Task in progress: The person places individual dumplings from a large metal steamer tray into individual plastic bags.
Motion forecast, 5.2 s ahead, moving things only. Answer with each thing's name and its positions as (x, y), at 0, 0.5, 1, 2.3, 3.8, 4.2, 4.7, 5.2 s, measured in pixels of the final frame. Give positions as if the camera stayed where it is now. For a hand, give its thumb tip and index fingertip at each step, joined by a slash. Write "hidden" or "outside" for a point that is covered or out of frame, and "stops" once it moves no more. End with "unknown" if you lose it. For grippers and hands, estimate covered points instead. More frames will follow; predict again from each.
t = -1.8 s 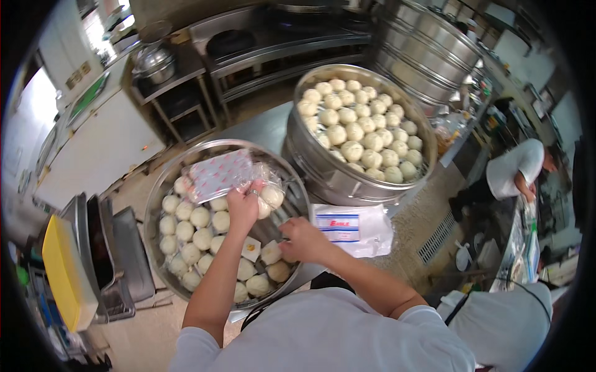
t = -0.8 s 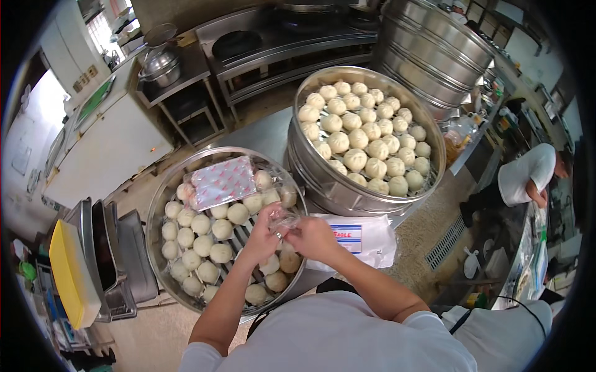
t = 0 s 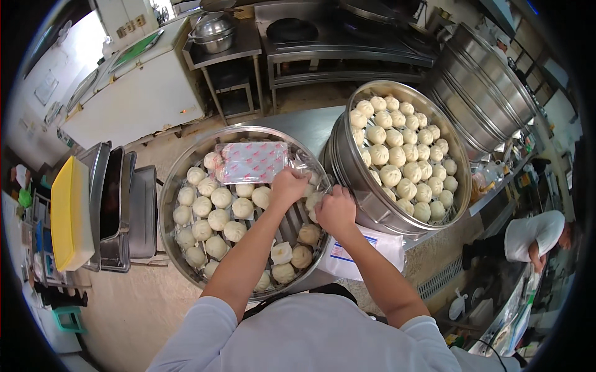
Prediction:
red-printed pack of plastic bags: (254, 162) (254, 162) (252, 162) (248, 194) (231, 222) (234, 221) (237, 220) (249, 218)
clear plastic bag: (316, 198) (300, 187) (318, 206) stops
white dumpling: (315, 206) (297, 194) (316, 213) stops
left hand: (306, 173)/(298, 174) (274, 220)/(271, 212) (257, 265)/(256, 259) (230, 248)/(221, 240) (208, 234)/(200, 231) (203, 230)/(203, 229) (212, 231)/(208, 229) (212, 207)/(211, 196)
right hand: (320, 201)/(328, 202) (296, 192)/(296, 182) (270, 173)/(274, 168) (253, 177)/(251, 176) (254, 205)/(266, 194) (268, 206)/(271, 203) (261, 205)/(264, 200) (264, 207)/(259, 201)

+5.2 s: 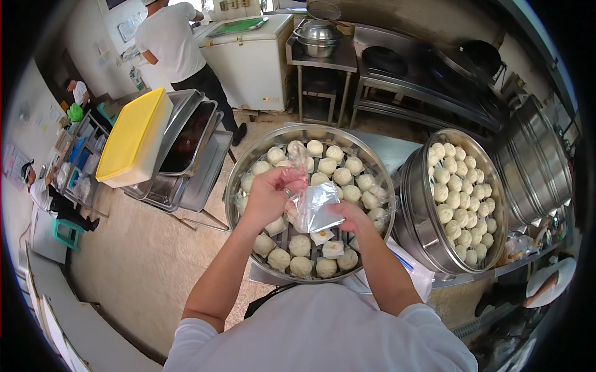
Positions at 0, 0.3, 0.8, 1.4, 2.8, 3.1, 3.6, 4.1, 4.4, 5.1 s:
red-printed pack of plastic bags: (317, 206) (303, 210) (314, 214) (326, 233) (319, 230) (327, 242) (339, 237) (325, 245) (327, 253) (317, 260)
left hand: (295, 182)/(298, 173) (250, 185)/(244, 171) (280, 203)/(276, 197) (317, 226)/(326, 217) (316, 241)/(312, 229) (327, 256)/(325, 237) (287, 227)/(286, 219) (291, 220)/(292, 210) (302, 233)/(307, 226) (305, 258)/(317, 245)
right hand: (325, 205)/(321, 200) (325, 208)/(321, 200) (335, 213)/(332, 203) (346, 217)/(346, 206) (315, 222)/(317, 215) (326, 230)/(323, 226) (338, 230)/(327, 227) (326, 243)/(318, 229) (322, 248)/(312, 230) (315, 258)/(308, 248)

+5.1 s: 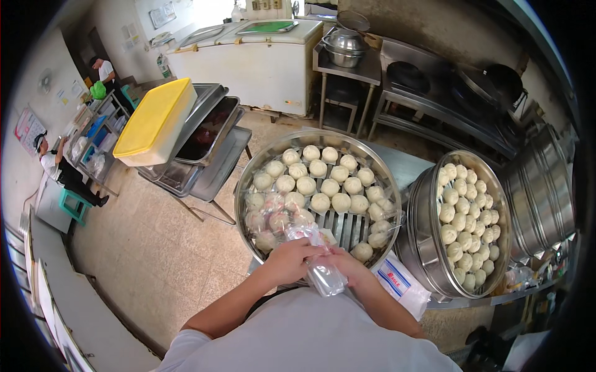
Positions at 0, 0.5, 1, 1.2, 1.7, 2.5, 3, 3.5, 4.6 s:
red-printed pack of plastic bags: (319, 263) (318, 243) (328, 242) (317, 239) (296, 190) (288, 182) stops
clear plastic bag: hidden hidden hidden (363, 232) (356, 235) (331, 243) (314, 220) (265, 218) (286, 230)
white dumpling with paper liner: hidden hidden hidden (335, 255) (335, 255) (335, 255) (335, 255) (339, 251) (317, 248)
left hand: (308, 259)/(322, 248) (313, 252)/(318, 231) (310, 246)/(311, 234) (299, 238)/(298, 230) (293, 196)/(292, 170) (328, 239)/(321, 229) (299, 213)/(295, 206) (274, 213)/(287, 216) (309, 233)/(321, 231)
right hand: (318, 261)/(313, 250) (333, 250)/(327, 228) (349, 237)/(347, 231) (378, 223)/(377, 222) (362, 229)/(363, 233) (339, 226)/(339, 230) (331, 222)/(329, 217) (336, 252)/(340, 244) (310, 249)/(322, 222)

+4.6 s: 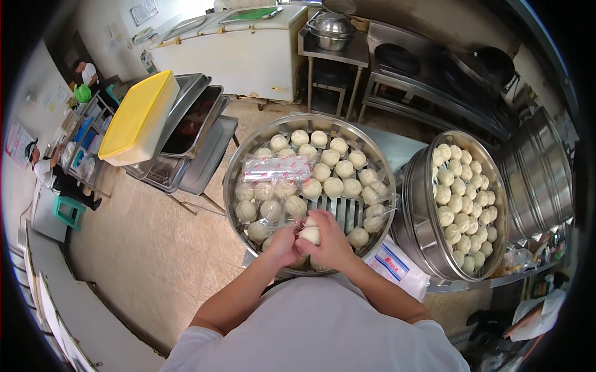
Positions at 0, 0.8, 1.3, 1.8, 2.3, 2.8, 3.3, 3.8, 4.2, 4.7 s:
clear plastic bag: (277, 219) (311, 225) (306, 204) (306, 210) (302, 214) (303, 217) (301, 214) (307, 220) (314, 233) (351, 217)
white dumpling with paper liner: (310, 236) (328, 241) (327, 234) (324, 229) (325, 223) (321, 223) (315, 223) (308, 224) (314, 236) (348, 222)
left hand: (301, 221)/(313, 218) (307, 223)/(308, 222) (329, 230)/(325, 224) (323, 228)/(316, 222) (323, 236)/(321, 233) (327, 247)/(324, 240) (322, 233)/(322, 229) (326, 238)/(324, 234) (316, 226)/(316, 224) (313, 220)/(312, 211)
right hand: (303, 238)/(314, 209) (329, 222)/(314, 213) (332, 217)/(321, 215) (332, 216)/(319, 216) (335, 212)/(325, 215) (326, 218)/(323, 219) (315, 239)/(320, 229) (314, 238)/(317, 211) (317, 240)/(325, 215) (362, 208)/(359, 206)

